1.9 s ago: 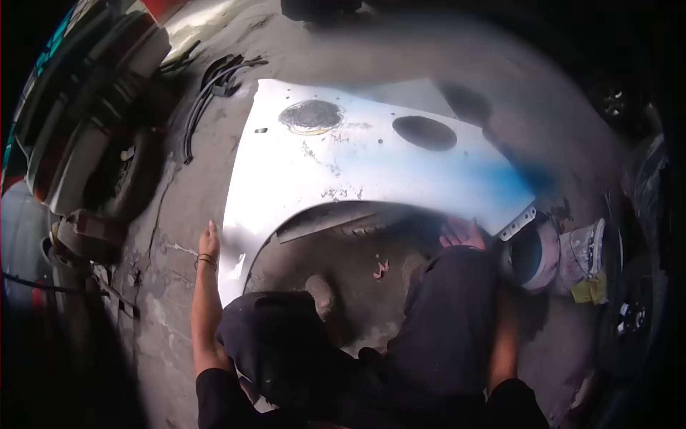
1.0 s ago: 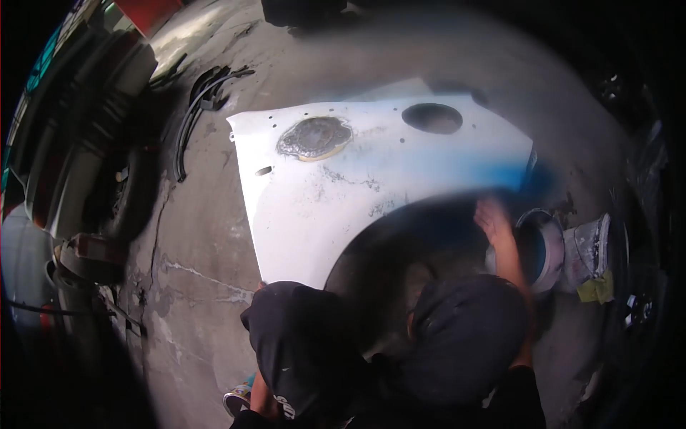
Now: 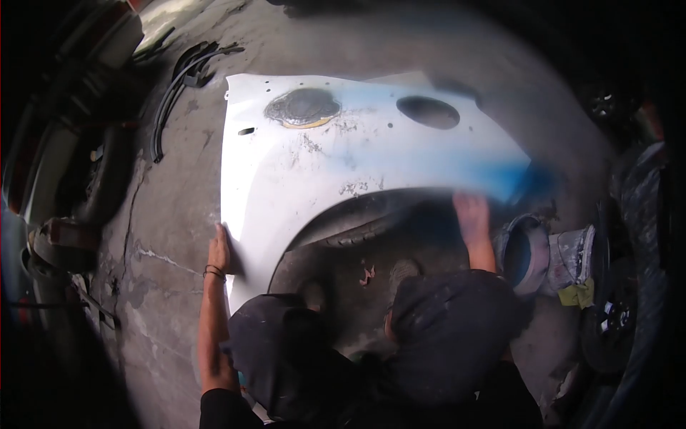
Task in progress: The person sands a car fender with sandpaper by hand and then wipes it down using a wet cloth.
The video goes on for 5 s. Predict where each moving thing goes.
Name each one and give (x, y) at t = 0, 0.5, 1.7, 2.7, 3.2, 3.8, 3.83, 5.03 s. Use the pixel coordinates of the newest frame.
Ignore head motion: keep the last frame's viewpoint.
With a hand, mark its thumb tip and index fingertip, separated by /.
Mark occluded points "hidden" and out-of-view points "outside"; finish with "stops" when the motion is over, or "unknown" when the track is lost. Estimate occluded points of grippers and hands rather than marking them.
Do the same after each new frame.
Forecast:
white car fender: (354, 145) (347, 150) (347, 150) (347, 150) (347, 150) (351, 144) (351, 144) (359, 163)
dark sandpaper piece: hidden hidden hidden hidden hidden (483, 122) (448, 105) (281, 107)
left hand: (221, 225)/(231, 238) (203, 265)/(212, 266) (283, 329)/(289, 332) (363, 159)/(369, 154) (309, 156)/(308, 148) (196, 157)/(197, 162) (201, 163)/(202, 167) (213, 199)/(228, 206)
right hand: (479, 191)/(467, 183) (470, 251)/(462, 255) (500, 311)/(499, 306) (536, 250)/(541, 244) (497, 258)/(498, 249) (493, 113)/(479, 104) (463, 107)/(451, 97) (275, 135)/(270, 116)

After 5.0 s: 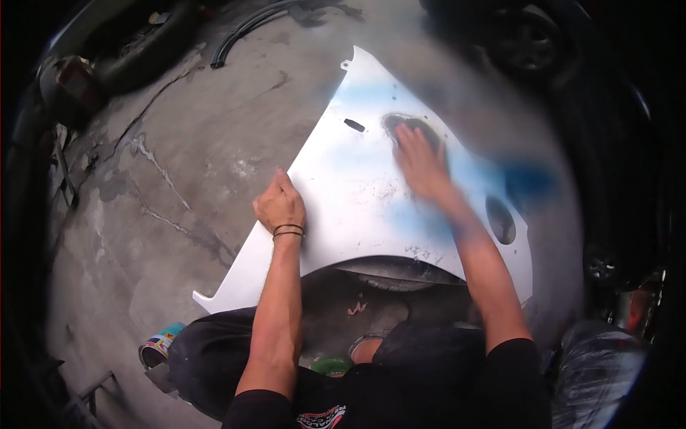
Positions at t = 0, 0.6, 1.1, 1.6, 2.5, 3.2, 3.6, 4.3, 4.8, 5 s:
dark sandpaper piece: (412, 137) (375, 144) (393, 105) (435, 137) (410, 114) (452, 179) (428, 191) (389, 124) (376, 150) (397, 128)
left hand: (280, 172)/(285, 183) (280, 168)/(285, 181) (281, 172)/(285, 183) (281, 175)/(283, 183) (296, 174)/(286, 180) (285, 172)/(283, 181) (288, 173)/(289, 183) (280, 172)/(284, 182) stops
right hand: (390, 159)/(393, 133) (351, 171)/(371, 135) (359, 119)/(383, 97) (411, 140)/(431, 127) (386, 120)/(415, 108) (420, 189)/(448, 169) (388, 217)/(423, 185) (363, 140)/(383, 114) (347, 175)/(368, 144) (358, 141)/(384, 121)

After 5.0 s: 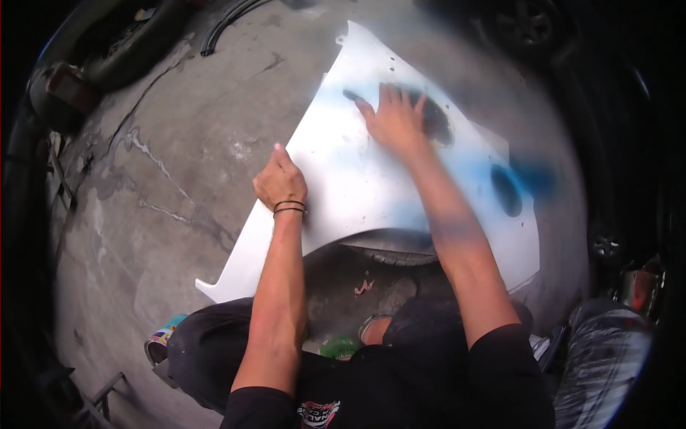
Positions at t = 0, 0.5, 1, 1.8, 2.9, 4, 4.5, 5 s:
white car fender: (397, 172) (409, 170) (402, 169) (408, 166) (404, 167) (404, 175) (414, 174) (414, 176)
dark sandpaper piece: (394, 95) (435, 121) (418, 113) (462, 125) (400, 73) (367, 108) (382, 131) (437, 152)
right hand: (356, 109)/(381, 90) (399, 128)/(427, 114) (383, 120)/(412, 101) (421, 113)/(452, 114) (364, 88)/(391, 67) (330, 143)/(368, 106) (337, 166)/(374, 127) (396, 174)/(433, 145)

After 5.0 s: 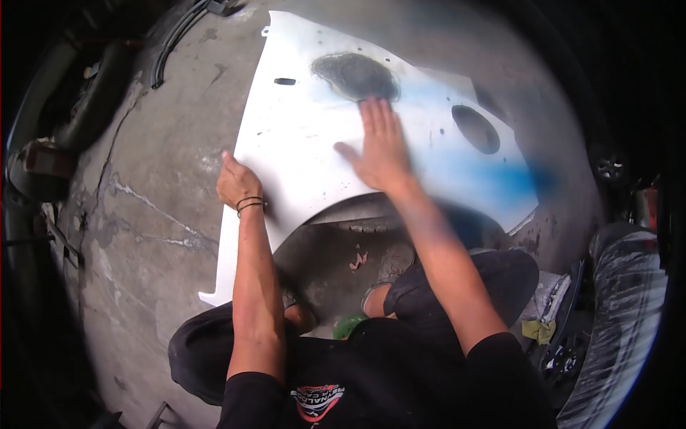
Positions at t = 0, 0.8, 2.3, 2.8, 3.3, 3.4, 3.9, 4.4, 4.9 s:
dark sandpaper piece: (375, 106) (377, 112) (402, 70) (337, 103) (368, 110) (391, 117) (394, 121) (371, 109) (386, 69)
right hand: (338, 141)/(369, 101) (345, 140)/(370, 106) (398, 82)/(395, 71) (347, 116)/(334, 100) (385, 123)/(372, 110) (397, 127)/(383, 113) (392, 130)/(380, 113) (378, 126)/(363, 108) (398, 83)/(384, 72)

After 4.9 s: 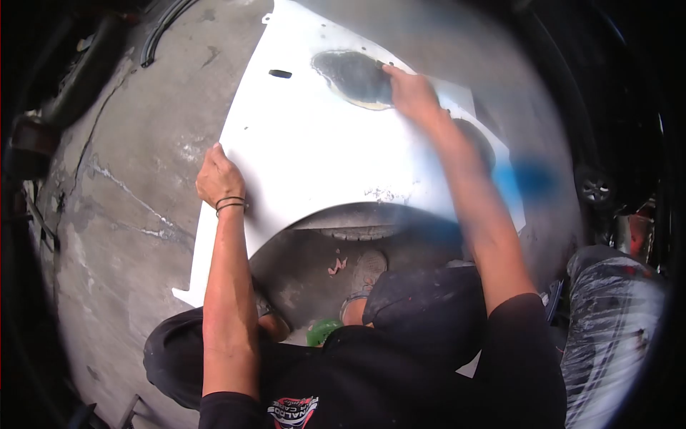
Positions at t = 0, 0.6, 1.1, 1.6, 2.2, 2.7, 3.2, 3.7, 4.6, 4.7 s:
dark sandpaper piece: (390, 73) (400, 99) (395, 79) (388, 67) (313, 80) (344, 66) (360, 81) (444, 95) (450, 108) (451, 109)
left hand: (215, 146)/(219, 149) (220, 145)/(222, 154) (221, 144)/(222, 152) (217, 145)/(221, 152) (219, 145)/(222, 157) (217, 150)/(224, 160) (193, 151)/(189, 148) (343, 410)/(337, 396) outside outside
right hand: (401, 89)/(388, 75) (413, 108)/(402, 92) (409, 89)/(400, 77) (399, 74)/(393, 62) (323, 88)/(315, 69) (348, 76)/(343, 60) (368, 89)/(363, 76) (451, 105)/(443, 92) (459, 127)/(452, 104) (457, 118)/(448, 112)

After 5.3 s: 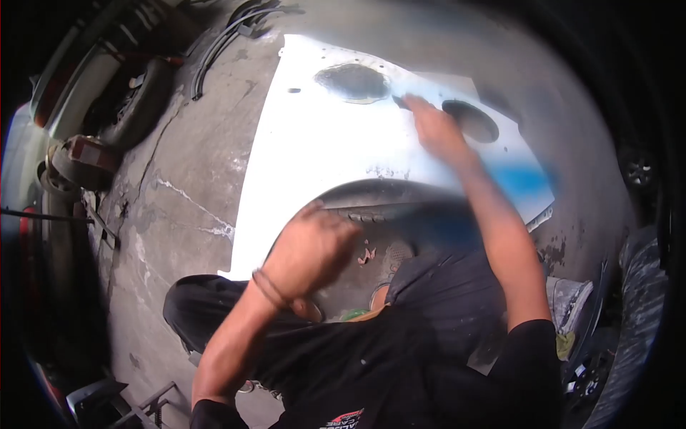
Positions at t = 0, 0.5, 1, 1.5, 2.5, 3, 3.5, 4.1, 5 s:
dark sandpaper piece: (407, 103) (331, 124) (382, 138) (314, 117) (392, 65) (396, 98) (391, 98) (341, 106) (382, 72)
left hand: (347, 243)/(354, 230) (250, 152)/(255, 162) stops
right hand: (420, 117)/(408, 97) (327, 139)/(319, 124) (373, 151)/(370, 129) (314, 130)/(305, 115) (386, 70)/(391, 64) (387, 106)/(387, 91) (390, 106)/(387, 95) (349, 109)/(342, 98) (372, 74)/(397, 72)

